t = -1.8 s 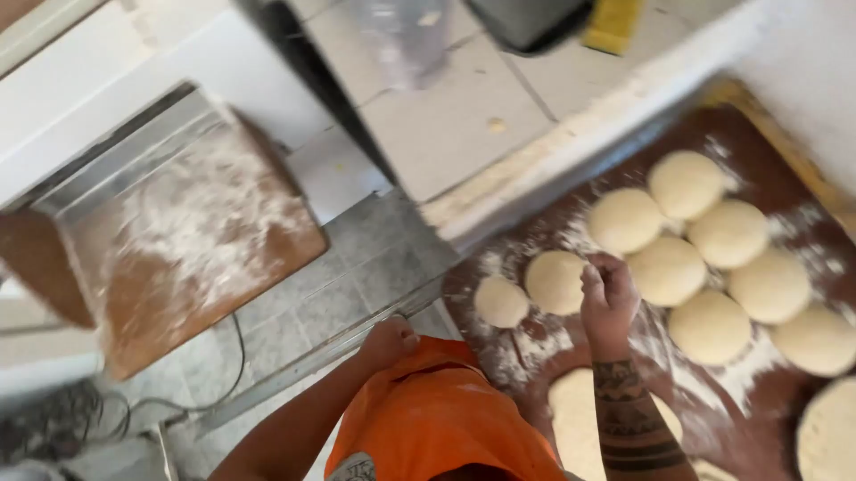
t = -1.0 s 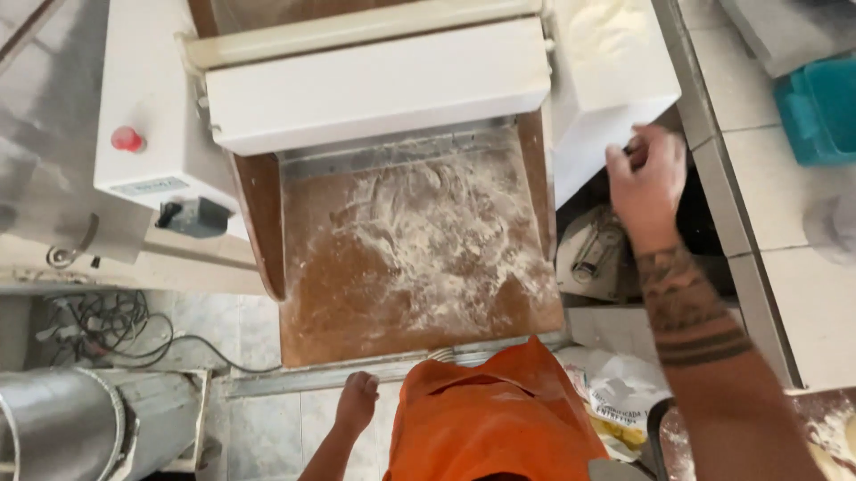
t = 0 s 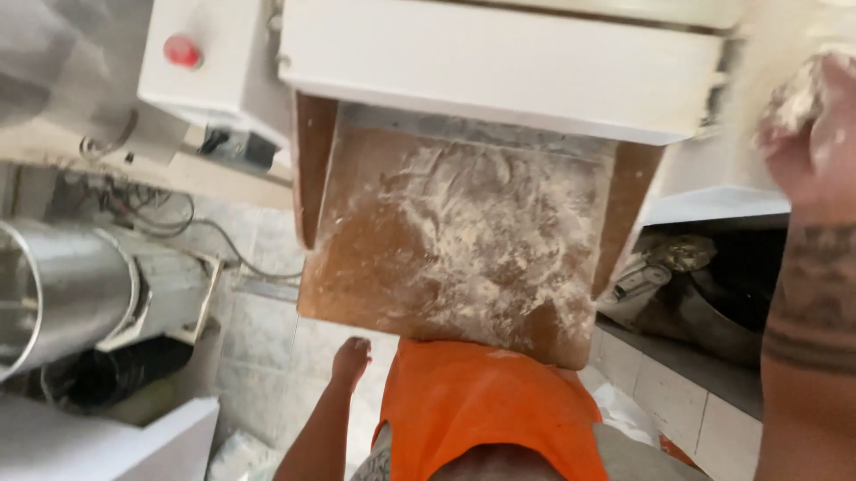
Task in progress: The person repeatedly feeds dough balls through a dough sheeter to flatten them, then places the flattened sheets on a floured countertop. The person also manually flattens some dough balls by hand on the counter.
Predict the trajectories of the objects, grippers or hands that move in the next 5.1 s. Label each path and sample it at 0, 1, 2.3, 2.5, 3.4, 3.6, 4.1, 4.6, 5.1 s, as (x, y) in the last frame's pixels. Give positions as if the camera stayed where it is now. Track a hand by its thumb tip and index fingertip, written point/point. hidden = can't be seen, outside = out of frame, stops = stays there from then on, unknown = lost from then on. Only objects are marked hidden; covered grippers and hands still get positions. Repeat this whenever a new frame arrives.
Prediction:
dough ball: outside outside outside outside (614, 425) (533, 324) (484, 260) (471, 260) (479, 259)
left hand: (370, 356)/(371, 348) (334, 362)/(336, 361) outside/(659, 476) outside (644, 445)/(638, 417) (516, 321)/(541, 312) (495, 254)/(493, 221) (527, 272)/(537, 240) (511, 252)/(522, 216)
right hand: (788, 69)/(791, 91) (529, 217)/(534, 217) outside outside outside outside/(663, 469) (549, 410)/(559, 386) (545, 404)/(557, 384) (542, 405)/(564, 371)

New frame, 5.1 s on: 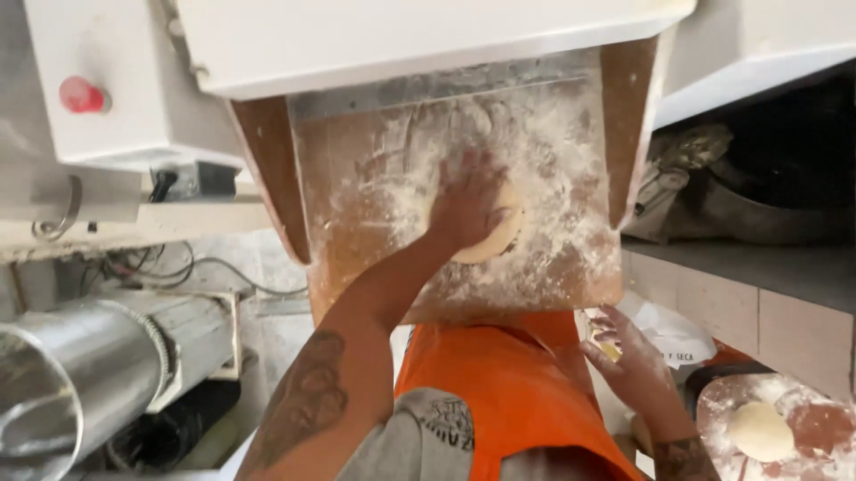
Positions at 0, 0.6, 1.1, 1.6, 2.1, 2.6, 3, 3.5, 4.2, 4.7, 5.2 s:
dough ball: (479, 218) (481, 214) (478, 220) (508, 213) (512, 216) (506, 200) (516, 210) (514, 201) (520, 217) (466, 226) (479, 224)
left hand: (509, 201)/(510, 159) (514, 207)/(524, 167) (475, 214)/(465, 192) (510, 252)/(528, 247) (540, 219)/(536, 174) (567, 240)/(577, 197) (558, 192)/(565, 151) (568, 232)/(592, 193) (520, 203)/(521, 183) (480, 288)/(479, 268) (483, 206)/(485, 175)
right hand: (587, 349)/(600, 308) (583, 345)/(597, 313) (584, 351)/(593, 328) (581, 344)/(590, 319) (586, 353)/(594, 328) (593, 350)/(598, 334) (594, 351)/(598, 338) (596, 355)/(594, 340) (577, 344)/(583, 327) (571, 329)/(579, 311) (578, 335)/(584, 317)

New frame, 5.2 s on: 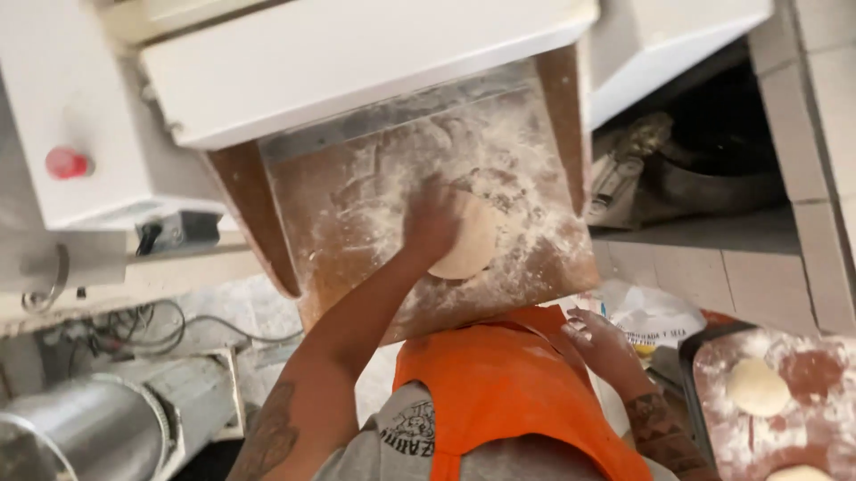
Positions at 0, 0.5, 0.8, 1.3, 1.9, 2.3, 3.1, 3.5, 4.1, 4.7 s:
dough ball: (457, 235) (468, 213) (513, 115) stops
left hand: (458, 217)/(455, 189) (479, 194)/(484, 166) (506, 134)/(504, 102) (625, 318)/(612, 303) (561, 335)/(556, 319) (455, 349)/(448, 337) (546, 275)/(552, 270) (662, 344)/(656, 334) (712, 381)/(700, 364) (724, 386)/(712, 368)
right hand: (564, 323)/(568, 306) (593, 349)/(599, 334) (663, 357)/(660, 350) outside (822, 158)/(833, 122) outside outside outside outside outside

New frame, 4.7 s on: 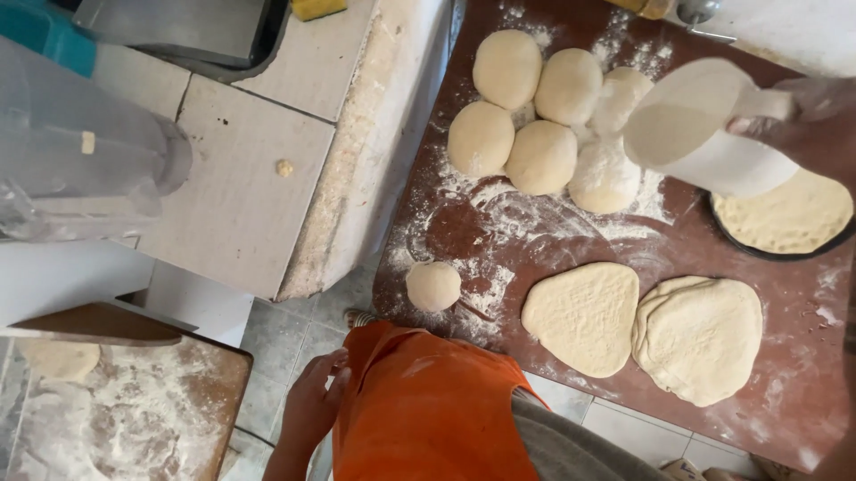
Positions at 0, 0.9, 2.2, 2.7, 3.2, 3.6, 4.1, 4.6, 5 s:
white plastic flour pitcher: (706, 128) (617, 73) (732, 127) (736, 128) (739, 129) (317, 112) (244, 197) (197, 203) (197, 203)
left hand: (343, 372)/(345, 353) (337, 383)/(338, 364) (346, 372)/(347, 351) (356, 363)/(357, 344) (359, 364)/(361, 347) (331, 381)/(333, 360) (318, 405)/(320, 383) (368, 346)/(375, 328) (453, 187)/(456, 169)
right hand: (729, 119)/(746, 125) (613, 61)/(648, 67) (731, 116)/(764, 138) unknown

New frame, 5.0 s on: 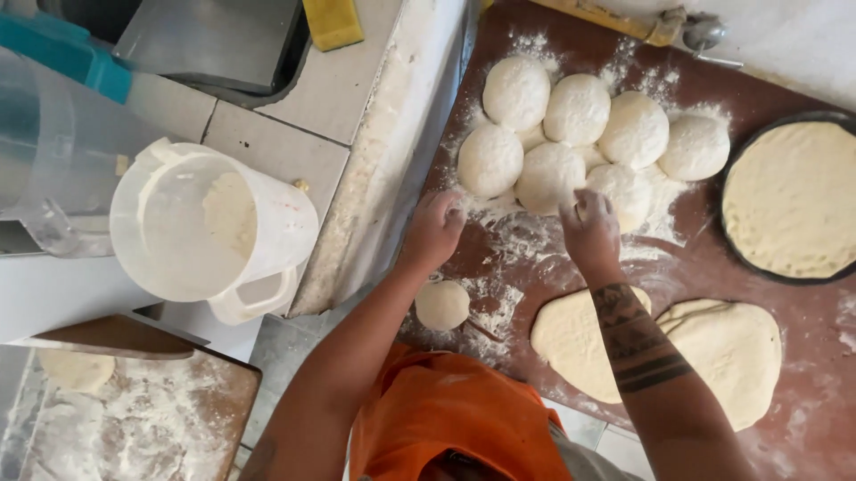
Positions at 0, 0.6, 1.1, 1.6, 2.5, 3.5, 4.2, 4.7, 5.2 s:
dough ball: (490, 162) (487, 161) (486, 161) (491, 168) (472, 231) outside outside outside outside
dough ball: (550, 179) (546, 176) (546, 178) (549, 184) (532, 240) (130, 450) (135, 432) (109, 450) (99, 464)
left hand: (458, 212)/(461, 194) (499, 171)/(495, 134) (500, 160)/(500, 128) (499, 143)/(479, 131) (481, 225)/(475, 201) outside (155, 456)/(142, 429) outside outside
right hand: (560, 205)/(576, 195) (527, 179)/(556, 146) (521, 175)/(549, 143) (573, 156)/(589, 157) (530, 238)/(533, 218) (117, 440)/(129, 417) (138, 412)/(141, 381) (111, 456)/(77, 429) (95, 465)/(59, 434)

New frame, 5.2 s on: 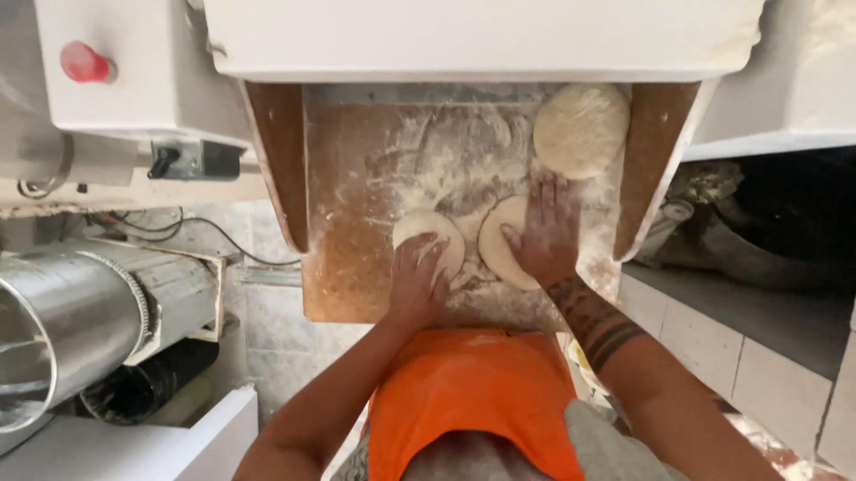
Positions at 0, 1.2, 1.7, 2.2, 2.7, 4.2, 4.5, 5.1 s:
dough ball: (520, 242) (529, 240) (539, 236) (538, 276) (512, 226) (471, 178) (479, 184) (546, 217)
left hand: (445, 270)/(447, 242) (547, 258)/(554, 219) (550, 209)/(554, 186) (518, 289)/(519, 250) (461, 270)/(457, 244) (391, 247)/(375, 228) (408, 249)/(388, 231) (445, 232)/(430, 191)
right hand: (499, 222)/(532, 180) (602, 237)/(605, 208) (583, 240)/(603, 226) (554, 279)/(563, 264) (488, 220)/(513, 183) (442, 187)/(454, 137) (465, 190)/(478, 144) (562, 231)/(581, 205)

